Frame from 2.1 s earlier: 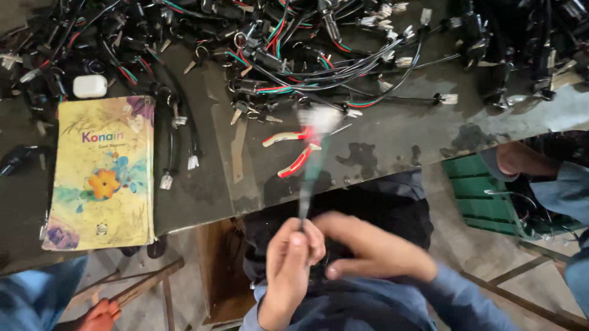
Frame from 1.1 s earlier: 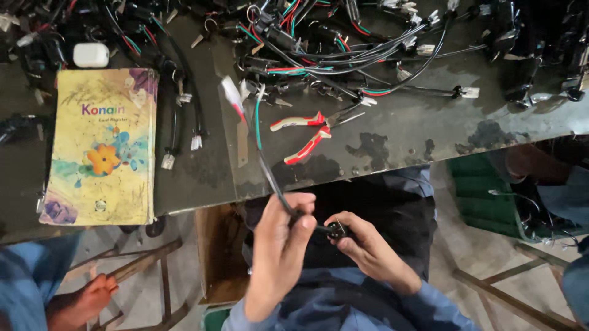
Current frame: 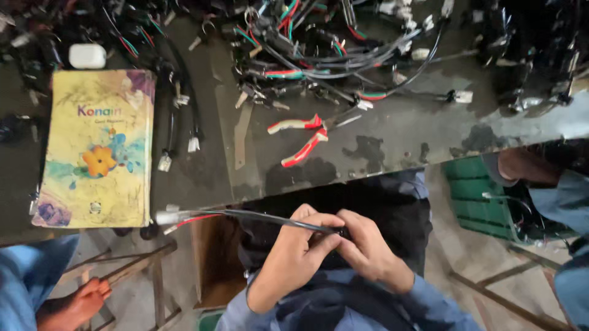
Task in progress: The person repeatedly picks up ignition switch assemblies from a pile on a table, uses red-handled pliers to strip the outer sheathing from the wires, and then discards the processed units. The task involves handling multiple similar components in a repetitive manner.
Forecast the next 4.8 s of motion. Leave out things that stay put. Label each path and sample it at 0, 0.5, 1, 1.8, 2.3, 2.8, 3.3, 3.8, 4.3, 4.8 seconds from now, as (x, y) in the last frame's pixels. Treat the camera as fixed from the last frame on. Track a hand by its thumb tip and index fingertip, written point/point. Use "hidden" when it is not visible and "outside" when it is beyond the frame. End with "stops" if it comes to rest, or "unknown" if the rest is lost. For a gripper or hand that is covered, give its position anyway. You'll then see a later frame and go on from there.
red-handled pliers: (315, 129) (315, 129) (317, 167) (321, 232) (326, 230) (331, 230) (327, 233) (307, 134) (302, 132) (297, 130)
black ignition switch with cable: (290, 222) (292, 222) (372, 163) (320, 182) (315, 179) (319, 193) (319, 187) hidden hidden hidden
black ignition switch with cable: hidden hidden hidden hidden hidden hidden hidden hidden (379, 94) (374, 232)
left hand: (335, 238)/(337, 221) (341, 247)/(342, 240) (321, 172)/(310, 158) (324, 245)/(321, 230) (323, 239)/(319, 228) (342, 234)/(335, 222) (331, 239)/(322, 231) (313, 131)/(305, 96) (338, 149)/(350, 137) (347, 252)/(350, 243)
right hand: (334, 241)/(336, 227) (340, 247)/(338, 249) (367, 208)/(365, 193) (344, 224)/(342, 196) (347, 221)/(344, 198) (347, 240)/(351, 221) (342, 230)/(348, 209) (408, 209)/(427, 206) (379, 216)/(382, 206) (389, 210)/(381, 215)

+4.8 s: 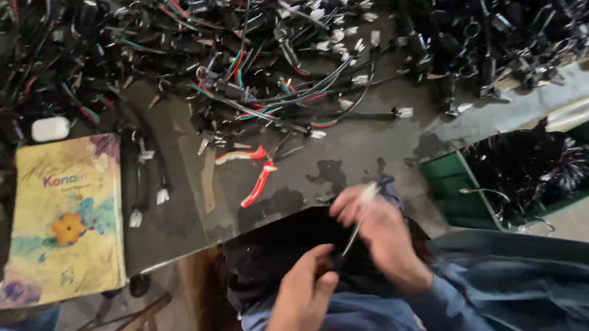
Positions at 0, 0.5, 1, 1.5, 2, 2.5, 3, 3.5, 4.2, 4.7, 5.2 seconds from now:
red-handled pliers: (262, 161) (262, 161) (262, 161) (262, 161) (262, 161) (262, 161) (266, 166) (312, 250) (304, 254) stops
black ignition switch with cable: (349, 245) (241, 257) (266, 237) (275, 239) (264, 258) (273, 244) (306, 187) (288, 221) (281, 208) (288, 211) (279, 209)
left hand: (330, 270)/(331, 260) (249, 265)/(274, 270) (307, 256)/(294, 238) (304, 256)/(292, 242) (315, 261)/(311, 246) (309, 267)/(313, 254) (276, 181)/(256, 162) (322, 259)/(314, 243) (309, 261)/(298, 254) (317, 252)/(308, 243) (311, 259)/(302, 249)
right hand: (352, 221)/(349, 227) (307, 276)/(307, 259) (312, 262)/(307, 240) (310, 268)/(304, 240) (319, 269)/(316, 249) (317, 266)/(320, 264) (327, 228)/(328, 204) (332, 257)/(316, 220) (320, 239)/(315, 220) (318, 247)/(319, 227) (315, 249)/(320, 233)

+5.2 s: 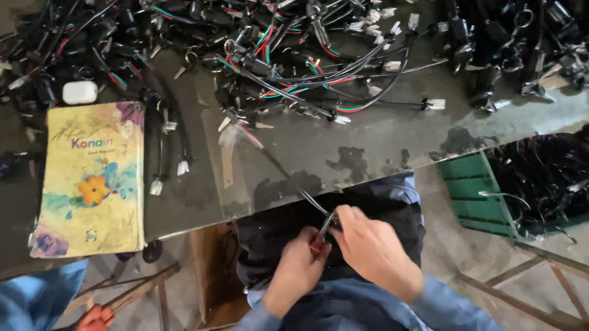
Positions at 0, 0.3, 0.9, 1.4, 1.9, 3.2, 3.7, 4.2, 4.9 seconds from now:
red-handled pliers: (319, 239) (310, 223) (295, 136) (295, 136) (295, 136) (295, 136) (295, 136) (295, 136) (329, 237)
black ignition switch with cable: (281, 92) (263, 93) (208, 97) (362, 217) (271, 234) (274, 211) (285, 210) (324, 175) (303, 198)
left hand: (328, 245)/(319, 235) (316, 230)/(302, 218) (243, 131)/(242, 118) (340, 241)/(338, 230) (262, 237)/(287, 236) (315, 231)/(318, 219) (308, 227)/(312, 210) (314, 198)/(296, 151) (336, 248)/(329, 233)
right hand: (333, 237)/(340, 222) (420, 169)/(427, 162) (350, 205)/(351, 191) (369, 195)/(361, 195) (315, 252)/(317, 237) (317, 237)/(322, 224) (327, 240)/(323, 243) (339, 223)/(339, 198) (345, 245)/(332, 218)

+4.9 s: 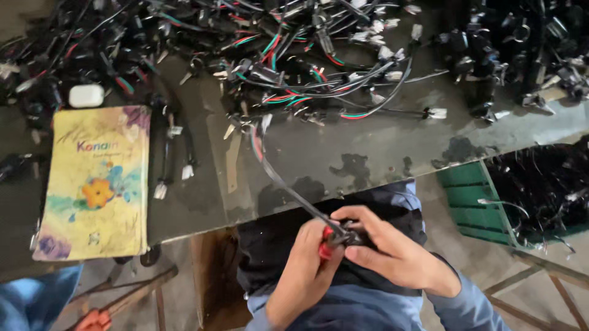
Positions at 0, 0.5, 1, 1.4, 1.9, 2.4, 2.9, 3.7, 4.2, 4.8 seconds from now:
red-handled pliers: (329, 243) (322, 244) (322, 248) (324, 250) (324, 249) (325, 246) (327, 240) (295, 142) stops
black ignition switch with cable: (304, 203) (305, 195) (306, 193) (309, 190) (306, 197) (307, 197) (337, 207) hidden hidden hidden
black ignition switch with cable: hidden hidden hidden hidden hidden hidden hidden (219, 106) (373, 221) (290, 224)
left hand: (337, 253)/(330, 238) (323, 253)/(314, 244) (330, 257)/(321, 249) (330, 255)/(321, 248) (332, 254)/(321, 247) (335, 253)/(324, 247) (333, 245)/(319, 234) (257, 131)/(265, 123) (350, 252)/(350, 238) (289, 227)/(309, 227)
right hand: (346, 251)/(333, 224) (339, 236)/(335, 216) (338, 235)/(336, 214) (343, 231)/(340, 212) (342, 236)/(337, 214) (339, 238)/(344, 218) (368, 224)/(370, 210) (366, 218)/(367, 202) (420, 181)/(390, 196) (320, 252)/(322, 234)

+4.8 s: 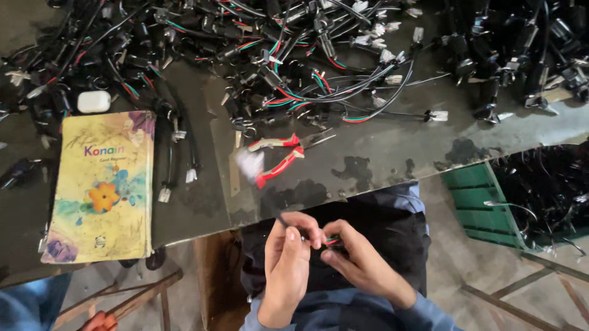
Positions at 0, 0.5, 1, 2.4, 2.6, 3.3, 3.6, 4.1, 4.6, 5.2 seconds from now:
red-handled pliers: (293, 148) (293, 148) (293, 148) (293, 148) (293, 148) (293, 148) (293, 148) (293, 148) (322, 271) (327, 255)
black ignition switch with cable: (290, 228) (291, 225) (318, 253) (292, 223) (295, 224) (291, 251) (296, 231) (349, 202) (338, 204) (316, 201)
left hand: (288, 232)/(308, 232) (309, 241)/(318, 251) (328, 261)/(338, 276) (323, 247)/(315, 228) (325, 247)/(313, 227) (336, 259)/(335, 240) (331, 259)/(334, 244) (325, 200)/(299, 158) (333, 274)/(327, 261) (329, 266)/(326, 250)
right hand: (320, 256)/(322, 238) (322, 263)/(320, 254) (336, 239)/(325, 223) (334, 258)/(326, 256) (336, 259)/(324, 262) (334, 260)/(337, 244) (336, 256)/(337, 246) (359, 245)/(353, 230) (353, 246)/(346, 231) (347, 249)/(346, 229)

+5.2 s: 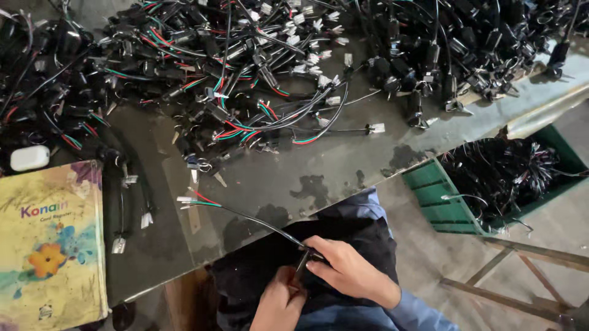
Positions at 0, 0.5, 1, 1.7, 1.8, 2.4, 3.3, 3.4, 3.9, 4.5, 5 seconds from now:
red-handled pliers: (295, 279) (295, 279) (293, 285) (291, 277) (292, 274) (257, 214) (240, 179) stops
black ignition switch with cable: (271, 228) (267, 235) (272, 257) (275, 225) (272, 226) hidden hidden hidden hidden hidden hidden
black ignition switch with cable: hidden hidden hidden hidden hidden hidden (322, 240) (317, 246) (249, 265) (256, 246) (262, 248)
left hand: (299, 290)/(294, 274) (301, 285)/(291, 274) (304, 285)/(296, 267) (297, 290)/(289, 280) (296, 278)/(289, 271) (270, 224)/(252, 206) (303, 269)/(305, 261) (309, 277)/(308, 264) (250, 278)/(267, 278) (283, 258)/(268, 238) (287, 269)/(272, 252)
right hand: (308, 269)/(304, 249) (311, 262)/(308, 243) (311, 288)/(311, 274) (308, 264)/(309, 248) (307, 263)/(309, 247) (390, 170)/(416, 155) (316, 231)/(307, 237) (327, 214)/(314, 226) (292, 288)/(288, 271) (298, 272)/(294, 250) (292, 277)/(288, 256)

